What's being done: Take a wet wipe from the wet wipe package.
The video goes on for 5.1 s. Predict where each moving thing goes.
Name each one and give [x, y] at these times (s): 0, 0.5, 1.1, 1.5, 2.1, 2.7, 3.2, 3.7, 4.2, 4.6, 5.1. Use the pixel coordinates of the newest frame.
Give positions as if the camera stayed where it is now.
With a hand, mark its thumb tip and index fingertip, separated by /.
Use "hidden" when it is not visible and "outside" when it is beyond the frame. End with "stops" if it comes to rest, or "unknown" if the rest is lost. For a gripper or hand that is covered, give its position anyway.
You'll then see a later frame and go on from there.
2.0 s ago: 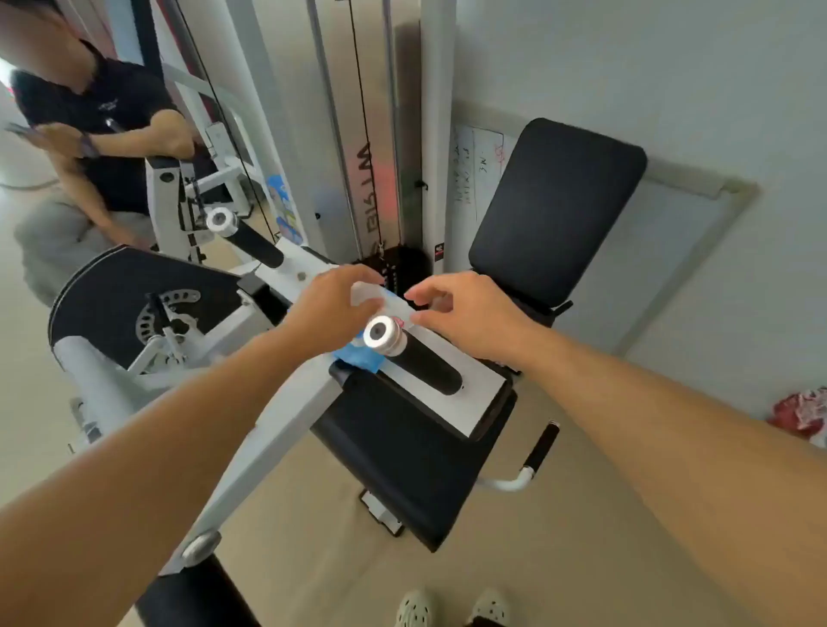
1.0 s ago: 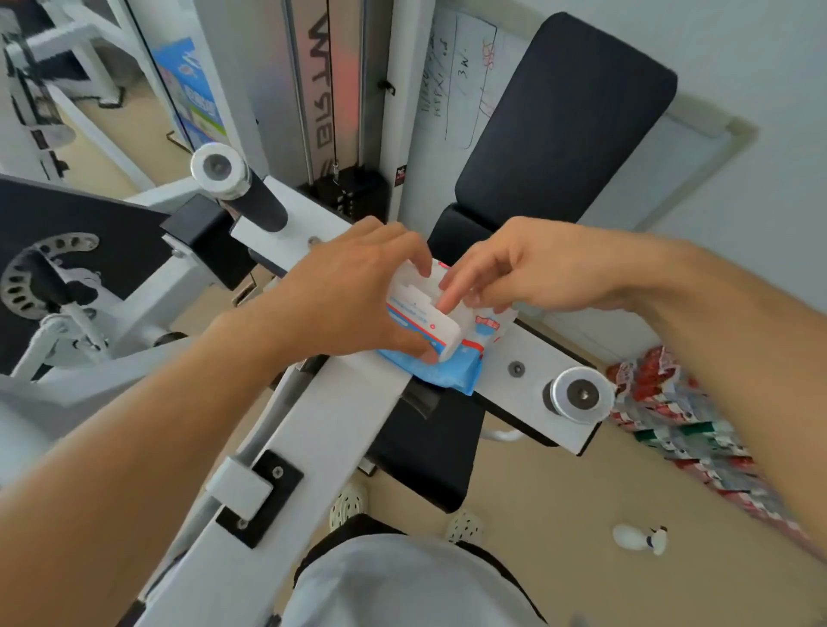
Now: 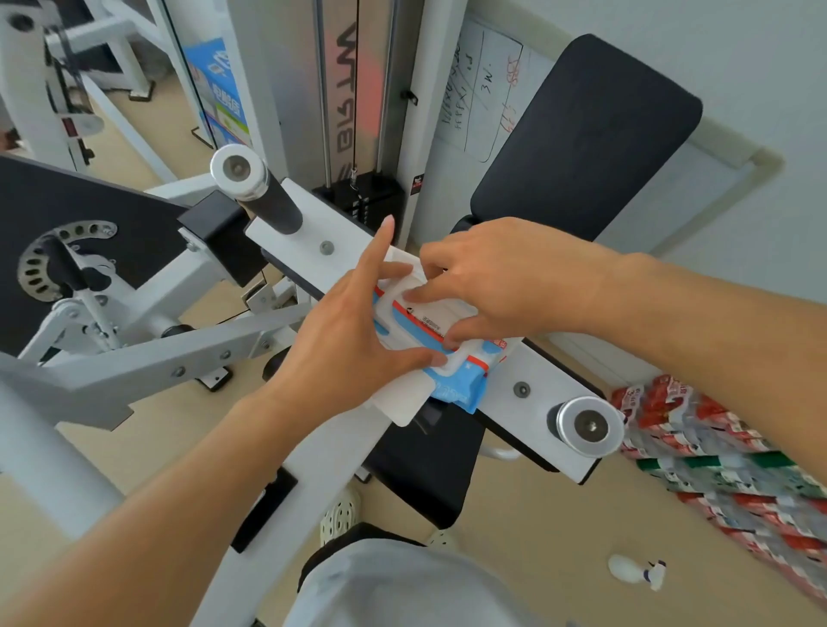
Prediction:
crumpled white wet wipe: hidden hidden hidden hidden hidden [443, 295] [472, 238] [443, 312] [472, 214] [448, 273] [454, 300]
left hand: [443, 356]/[389, 223] [452, 364]/[394, 227] [452, 351]/[416, 267] [453, 352]/[413, 259] [458, 358]/[412, 256] [460, 356]/[415, 255] [458, 351]/[406, 242] [455, 357]/[399, 238] stops
right hand: [426, 338]/[386, 287] [406, 313]/[402, 301] [446, 315]/[448, 329] [423, 323]/[404, 312] [434, 329]/[412, 304] [421, 310]/[425, 280] [451, 214]/[470, 216] [431, 345]/[424, 321] [474, 224]/[451, 217] [409, 301]/[427, 301] [433, 322]/[443, 314]

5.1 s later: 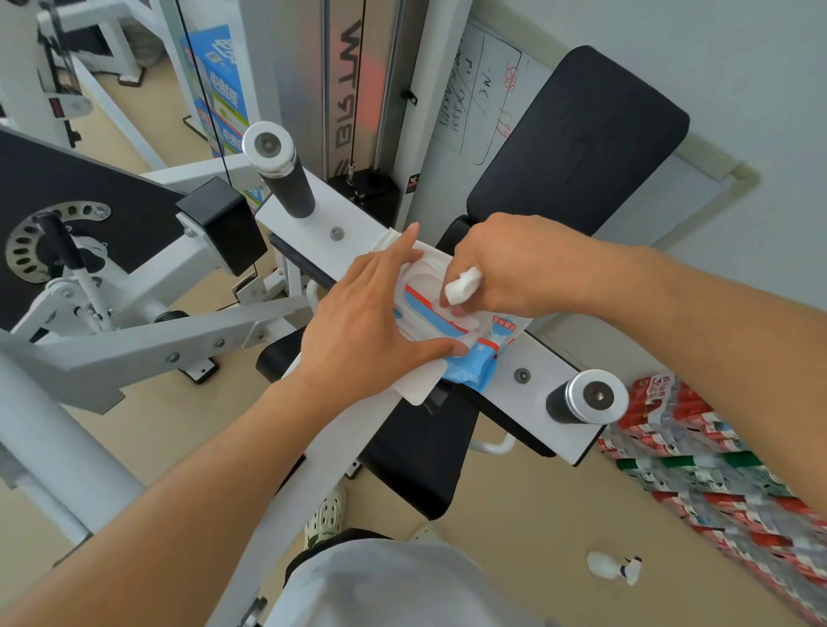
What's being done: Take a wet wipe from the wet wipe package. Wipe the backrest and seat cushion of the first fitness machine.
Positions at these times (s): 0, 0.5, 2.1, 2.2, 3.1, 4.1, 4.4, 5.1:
blue and white wet wipe package with flip lid: [454, 322] [450, 334] [445, 300] [445, 300] hidden hidden hidden hidden
crumpled white wet wipe: [463, 286] [442, 316] hidden outside [705, 330] [627, 182] [614, 190] [591, 201]
flat white wet wipe: hidden hidden hidden [786, 391] [722, 314] [615, 101] [600, 129] [553, 147]
right hand: [441, 306]/[451, 299] [431, 311]/[426, 288] unknown

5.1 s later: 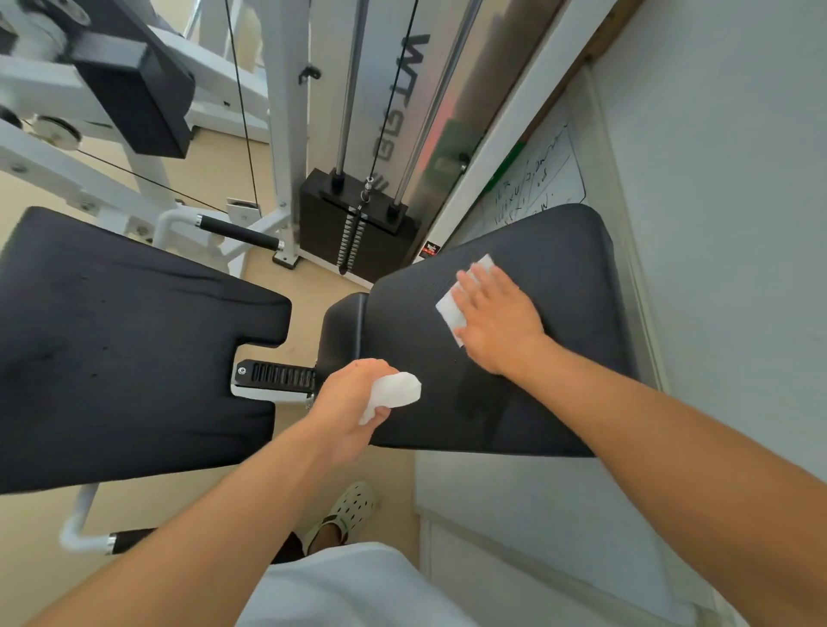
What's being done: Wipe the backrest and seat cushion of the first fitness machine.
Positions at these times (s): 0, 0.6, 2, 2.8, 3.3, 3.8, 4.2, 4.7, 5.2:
crumpled white wet wipe: [393, 392] [369, 375] [300, 390] [321, 391] [408, 375] [357, 354] [329, 380] [358, 385] [317, 400]
flat white wet wipe: [461, 297] [428, 324] [361, 413] [367, 395] [536, 302] [507, 232] [395, 321] [501, 232] [372, 347]
left hand: [394, 372]/[393, 366] [377, 347]/[384, 357] [302, 350]/[313, 353] [335, 349]/[341, 350] [423, 343]/[428, 337] [369, 325]/[374, 316] [340, 343]/[347, 343] [368, 348]/[374, 348] [327, 362]/[334, 362]
right hand: [455, 323]/[457, 279] [424, 344]/[423, 302] [363, 436]/[351, 404] [369, 420]/[359, 386] [519, 315]/[542, 276] [491, 243]/[511, 207] [389, 340]/[388, 306] [481, 252]/[498, 213] [366, 372]/[363, 341]

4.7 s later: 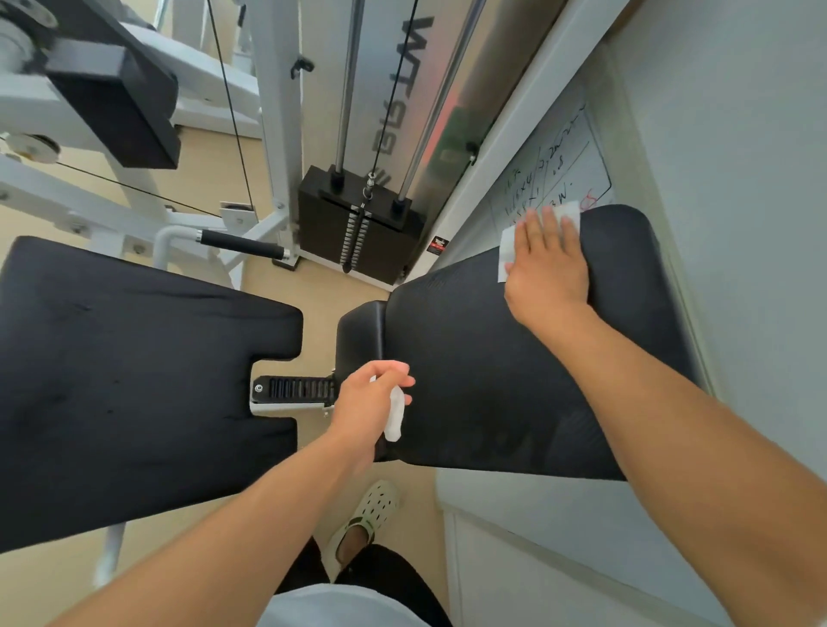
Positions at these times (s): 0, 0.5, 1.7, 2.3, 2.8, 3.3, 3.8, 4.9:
crumpled white wet wipe: [394, 414] [352, 431] [456, 418] [439, 416] [495, 419] [510, 416] [515, 405] [500, 400]
flat white wet wipe: [532, 237] [396, 361] [519, 334] [565, 290] [637, 395] [632, 260] [636, 306] [620, 362]
left hand: [401, 374]/[408, 372] [358, 390]/[365, 388] [463, 384]/[471, 376] [444, 381]/[450, 375] [504, 390]/[515, 383] [521, 385]/[533, 378] [525, 372]/[536, 365] [510, 361]/[517, 353]
right hand: [512, 259]/[527, 215] [392, 389]/[386, 355] [508, 362]/[508, 309] [536, 315]/[552, 261] [635, 422]/[651, 370] [633, 279]/[659, 229] [635, 327]/[667, 265] [570, 418]/[580, 357]

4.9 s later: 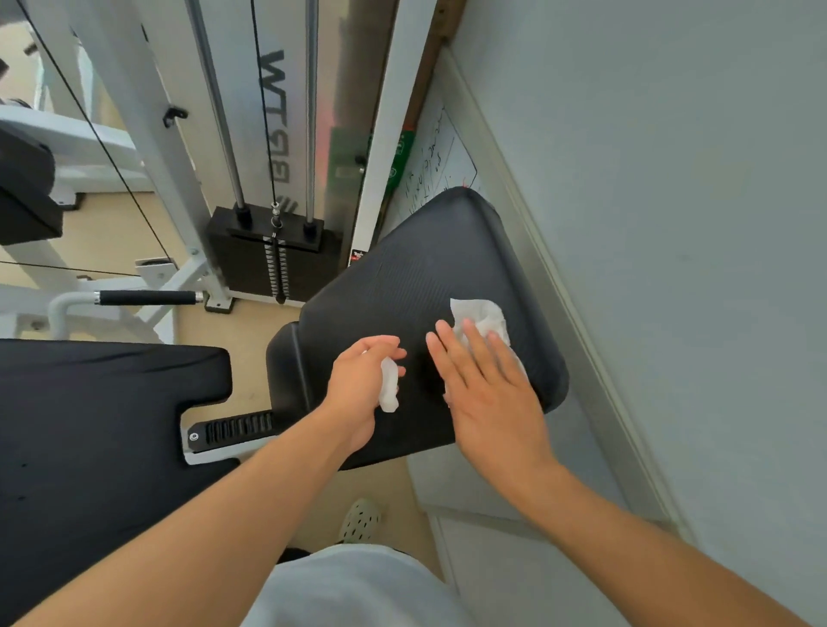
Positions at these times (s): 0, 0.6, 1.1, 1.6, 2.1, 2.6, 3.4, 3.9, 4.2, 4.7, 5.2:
crumpled white wet wipe: [389, 385] [412, 416] [361, 424] [319, 428] [276, 448] [272, 454] [219, 480] [235, 472] [238, 481] [231, 506] [241, 468]
flat white wet wipe: [479, 324] [526, 372] [515, 352] [423, 386] [374, 427] [340, 418] [298, 441] [280, 396] [294, 446] [274, 404] [283, 407]
left hand: [390, 347]/[397, 338] [417, 379]/[429, 373] [367, 391]/[372, 380] [321, 390]/[326, 385] [273, 408]/[277, 403] [260, 414]/[266, 408] [201, 448]/[210, 439] [212, 448]/[216, 440] [214, 458]/[217, 448] [206, 483]/[207, 477] [218, 442]/[222, 434]
right hand: [452, 386]/[442, 328] [484, 418]/[536, 376] [493, 381]/[517, 331] [403, 431]/[388, 379] [373, 475]/[343, 440] [343, 456]/[326, 416] [309, 469]/[294, 455] [282, 424]/[274, 404] [308, 466]/[290, 458] [280, 430]/[274, 411] [290, 420]/[276, 405]

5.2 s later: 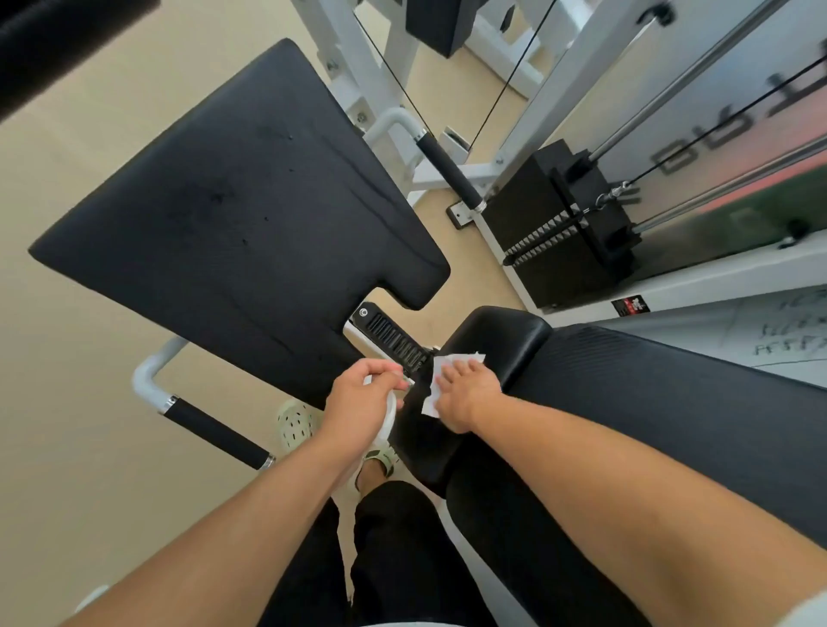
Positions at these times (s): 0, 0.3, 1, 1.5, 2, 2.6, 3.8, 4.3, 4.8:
crumpled white wet wipe: [388, 416] [400, 420] [388, 435] [398, 445] [358, 453] [335, 495] [369, 224] [405, 198] hidden
flat white wet wipe: [448, 376] [492, 318] [412, 428] [505, 353] [473, 346] [397, 418] [439, 213] [437, 213] [434, 143]
left hand: [395, 371]/[403, 366] [411, 375]/[417, 374] [401, 389]/[410, 386] [410, 397]/[418, 394] [363, 405]/[371, 403] [339, 450]/[349, 446] [384, 222]/[388, 214] [403, 194]/[418, 168] [391, 178]/[419, 152]
right hand: [444, 396]/[443, 365] [509, 331]/[510, 323] [408, 469]/[399, 443] [499, 384]/[505, 359] [455, 383]/[466, 354] [397, 463]/[390, 433] [428, 218]/[432, 211] [456, 201]/[446, 206] [436, 148]/[439, 135]

